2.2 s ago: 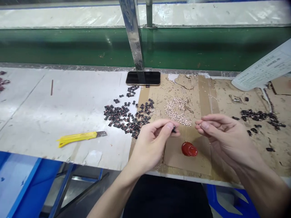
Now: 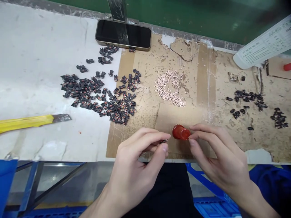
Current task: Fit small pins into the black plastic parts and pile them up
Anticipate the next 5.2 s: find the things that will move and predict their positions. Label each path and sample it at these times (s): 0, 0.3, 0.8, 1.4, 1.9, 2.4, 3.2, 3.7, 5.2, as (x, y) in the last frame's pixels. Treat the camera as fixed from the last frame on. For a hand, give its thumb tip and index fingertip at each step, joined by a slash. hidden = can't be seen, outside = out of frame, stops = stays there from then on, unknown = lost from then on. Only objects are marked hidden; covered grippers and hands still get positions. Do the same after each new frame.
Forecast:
black plastic figure body: (163, 142) (169, 143) (196, 149) (195, 152) (201, 149) (216, 132) (231, 116) stops
small pale pin: (188, 139) (193, 139) (203, 149) (199, 152) (205, 151) hidden hidden hidden hidden
left hand: (162, 145)/(173, 141) (168, 145)/(180, 142) (194, 153)/(201, 149) (192, 155)/(204, 154) (204, 157)/(199, 147) (134, 105)/(136, 102) (162, 129)/(165, 122) (163, 129)/(165, 122) (113, 107)/(119, 106)
right hand: (193, 140)/(191, 138) (196, 141)/(195, 141) (203, 148)/(205, 153) (200, 154)/(203, 157) (201, 157)/(201, 150) unknown

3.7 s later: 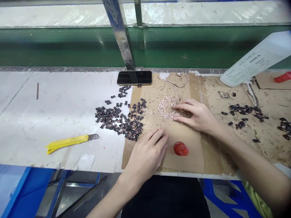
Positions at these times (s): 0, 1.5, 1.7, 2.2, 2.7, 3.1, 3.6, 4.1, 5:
black plastic figure body: hidden (130, 125) (130, 128) hidden hidden hidden hidden (172, 153) (193, 159)
small pale pin: hidden (187, 112) (198, 130) (208, 151) (196, 155) (196, 162) (198, 169) (191, 150) (203, 159)
left hand: (165, 143)/(168, 137) (127, 127)/(131, 126) (128, 129)/(130, 128) (177, 150)/(186, 151) (189, 155)/(194, 159) (192, 161)/(198, 171) (193, 168)/(199, 177) (171, 158)/(174, 154) (196, 159)/(192, 159)
right hand: (175, 119)/(172, 109) (191, 113)/(189, 113) (196, 130)/(196, 128) (209, 150)/(207, 148) (193, 156)/(196, 154) (196, 162)/(197, 165) (196, 169)/(196, 171) (195, 150)/(194, 151) (202, 158)/(201, 161)

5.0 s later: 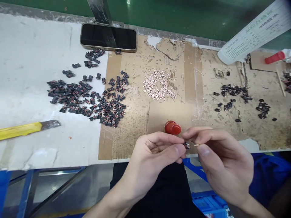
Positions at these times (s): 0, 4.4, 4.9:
left hand: (190, 146)/(185, 145) (216, 97)/(214, 96) (218, 100)/(218, 92)
right hand: (195, 143)/(196, 147) outside outside

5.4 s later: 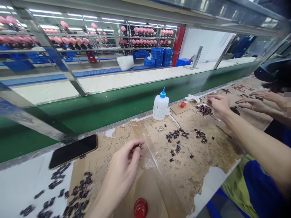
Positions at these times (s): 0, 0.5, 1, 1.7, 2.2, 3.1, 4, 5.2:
black plastic figure body: (140, 145) outside outside outside outside outside outside outside
left hand: (137, 147)/(144, 146) outside outside outside outside outside outside outside

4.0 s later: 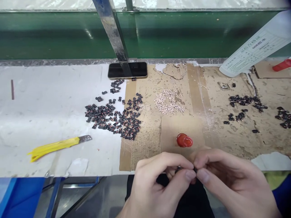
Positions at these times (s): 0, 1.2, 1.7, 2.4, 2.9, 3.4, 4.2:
black plastic figure body: (195, 170) (192, 168) (185, 168) hidden hidden hidden hidden
tiny black plastic cap piece: hidden hidden (204, 167) (201, 145) (195, 145) (193, 145) (193, 145)
left hand: (188, 170)/(193, 174) (185, 169)/(190, 174) (198, 173)/(194, 167) (168, 151)/(170, 150) (165, 149)/(169, 151) stops
right hand: (190, 172)/(195, 174) (187, 173)/(189, 170) (200, 166)/(201, 167) (199, 148)/(199, 145) (196, 146)/(195, 145) (195, 144)/(192, 144) (194, 146)/(190, 144)

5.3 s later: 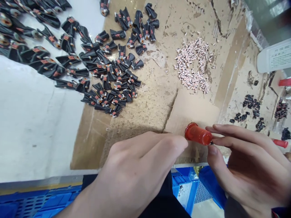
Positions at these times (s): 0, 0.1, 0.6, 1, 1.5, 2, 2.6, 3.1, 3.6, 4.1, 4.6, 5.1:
black plastic figure body: hidden hidden hidden hidden hidden hidden (281, 204) outside (209, 158) (199, 153) stops
tiny black plastic cap piece: (212, 143) (211, 143) (211, 143) (211, 143) (211, 143) (252, 152) hidden hidden (251, 170) (212, 144) (210, 144) (210, 144)
left hand: (177, 149)/(181, 154) (178, 150)/(180, 155) (176, 148)/(179, 153) (179, 156)/(180, 157) (173, 162)/(181, 157) (171, 151)/(188, 153) (269, 208)/outside unknown
right hand: (206, 144)/(213, 142) (207, 143)/(212, 142) (206, 143)/(212, 142) (209, 142)/(212, 143) (209, 141)/(212, 145) (255, 154)/(258, 154) unknown

